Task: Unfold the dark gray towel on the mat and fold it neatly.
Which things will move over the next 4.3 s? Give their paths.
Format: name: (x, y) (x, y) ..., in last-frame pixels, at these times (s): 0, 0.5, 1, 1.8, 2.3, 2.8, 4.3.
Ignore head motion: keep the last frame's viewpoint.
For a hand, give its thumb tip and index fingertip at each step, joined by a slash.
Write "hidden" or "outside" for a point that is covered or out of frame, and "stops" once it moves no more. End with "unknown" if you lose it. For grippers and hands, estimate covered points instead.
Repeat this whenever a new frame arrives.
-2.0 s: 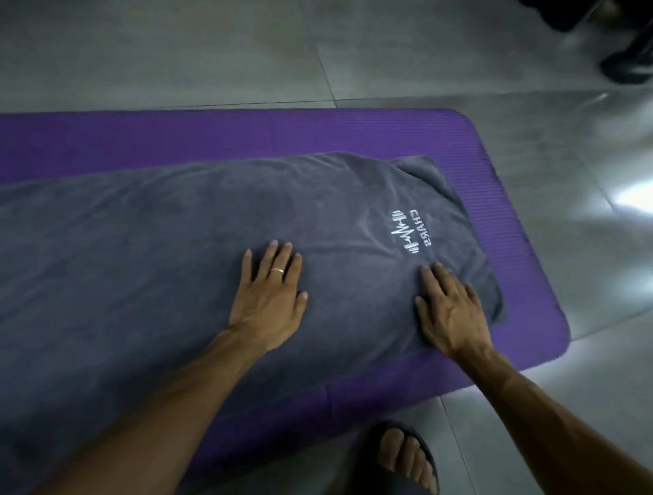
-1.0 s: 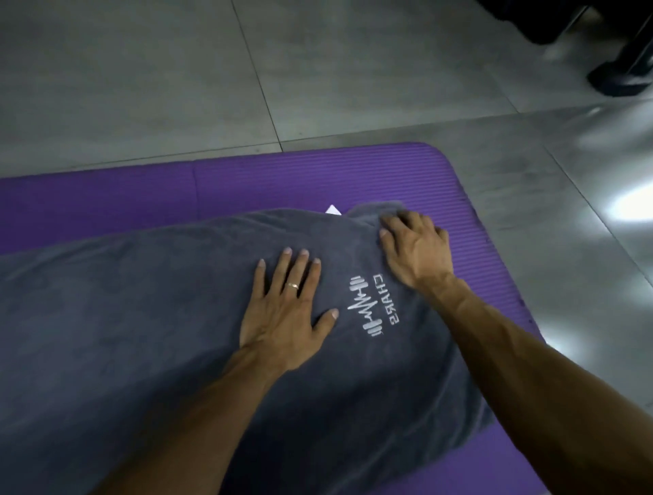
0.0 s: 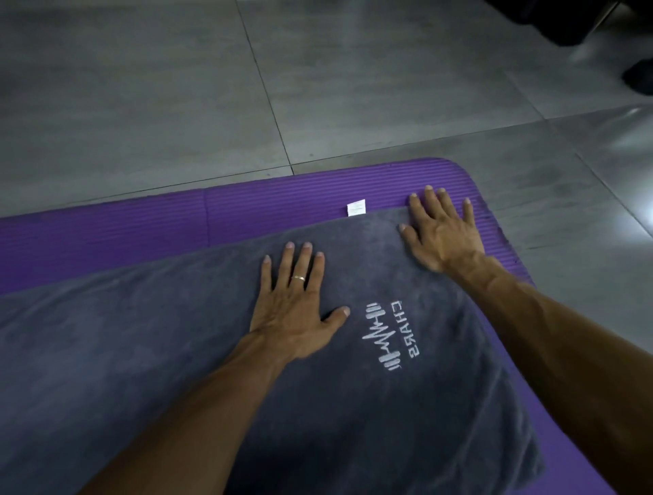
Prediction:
dark gray towel with white logo: (173, 357) (173, 357) (173, 357) (246, 367) (168, 386) (136, 361) outside
left hand: (345, 299)/(316, 244) (395, 386)/(380, 334) (416, 424)/(393, 352) (506, 352)/(477, 353) (372, 363)/(373, 340) (137, 424)/(139, 427) outside
right hand: (405, 221)/(415, 193) (427, 374)/(445, 331) (526, 451)/(514, 402) (475, 286)/(456, 244) (408, 278)/(400, 266) (263, 245)/(268, 232) outside

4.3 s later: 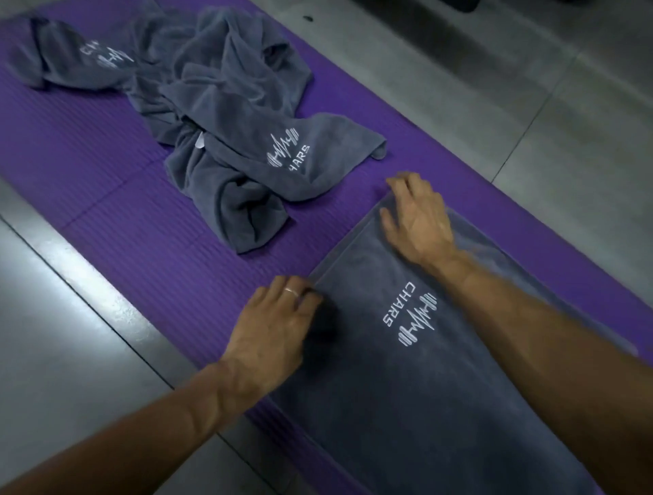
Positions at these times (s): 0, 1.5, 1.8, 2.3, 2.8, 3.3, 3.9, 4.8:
dark gray towel with white logo: (434, 378) (411, 358) (411, 358) (452, 371) (436, 365) (424, 348) (377, 328) (399, 313)
left hand: (290, 334)/(312, 300) (523, 436)/(501, 373) outside/(547, 438) outside (544, 455)/(525, 471) (398, 385)/(391, 396) (289, 329)/(278, 302) (403, 340)/(389, 293)
right hand: (383, 212)/(389, 181) (543, 397)/(531, 352) (594, 402)/(585, 355) (634, 447)/(625, 386) (623, 361)/(618, 357) (535, 246)/(537, 241) (410, 196)/(410, 186) (409, 303)/(400, 269)

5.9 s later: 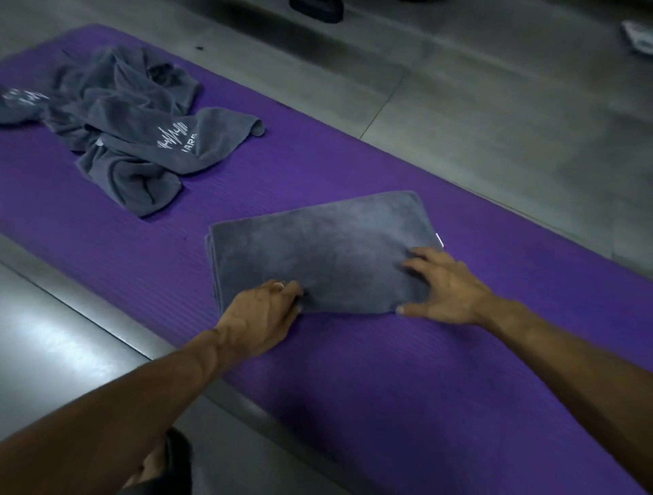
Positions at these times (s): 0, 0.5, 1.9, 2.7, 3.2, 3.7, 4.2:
dark gray towel with white logo: (326, 255) (328, 268) (323, 254) (308, 241) (322, 235) (379, 237) (383, 245)
left hand: (302, 299)/(296, 296) (287, 274)/(286, 276) (299, 280)/(294, 248) (236, 259)/(232, 261) (306, 245)/(309, 234) (360, 254)/(348, 224) (358, 259)/(376, 237)
right hand: (397, 308)/(399, 259) (411, 251)/(414, 253) (386, 217)/(398, 196) (242, 292)/(246, 254) (312, 244)/(321, 239) (410, 202)/(418, 203) (404, 218)/(435, 210)

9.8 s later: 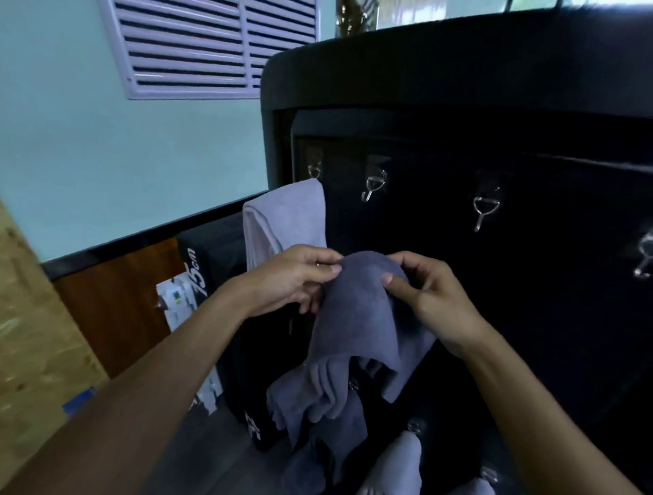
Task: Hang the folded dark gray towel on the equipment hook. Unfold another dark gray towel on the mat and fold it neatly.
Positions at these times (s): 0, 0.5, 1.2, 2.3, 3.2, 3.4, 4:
dark gray towel with white logo: (357, 316) (349, 248) (338, 253) (382, 270) hidden hidden hidden
left hand: (340, 272)/(354, 276) (351, 187)/(358, 186) (357, 220)/(366, 211) (339, 431)/(319, 408) unknown
right hand: (379, 274)/(371, 269) (384, 217)/(382, 192) (352, 229)/(373, 210) (361, 358)/(359, 329) unknown

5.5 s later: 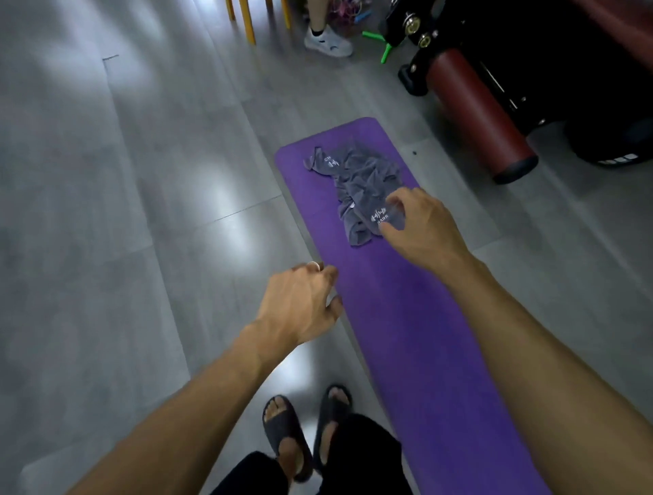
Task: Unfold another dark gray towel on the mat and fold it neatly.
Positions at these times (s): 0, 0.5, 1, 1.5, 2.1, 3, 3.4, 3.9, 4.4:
dark gray towel with white logo: (367, 196) (367, 196) (364, 198) (385, 208) (430, 238) (458, 293) (471, 298) (460, 337) (424, 347)
left hand: (341, 292)/(331, 279) (345, 217)/(343, 212) (348, 205)/(350, 200) (374, 206)/(377, 201) (407, 240)/(426, 228) (447, 288)/(457, 287) (441, 265)/(440, 265) (467, 294)/(458, 302) (419, 313)/(427, 311)
right hand: (381, 222)/(390, 202) (375, 197)/(381, 189) (356, 208)/(370, 195) (393, 216)/(391, 217) (437, 263)/(438, 258) (467, 300)/(469, 300) (507, 325)/(508, 320) (501, 367)/(509, 375) (431, 370)/(450, 364)

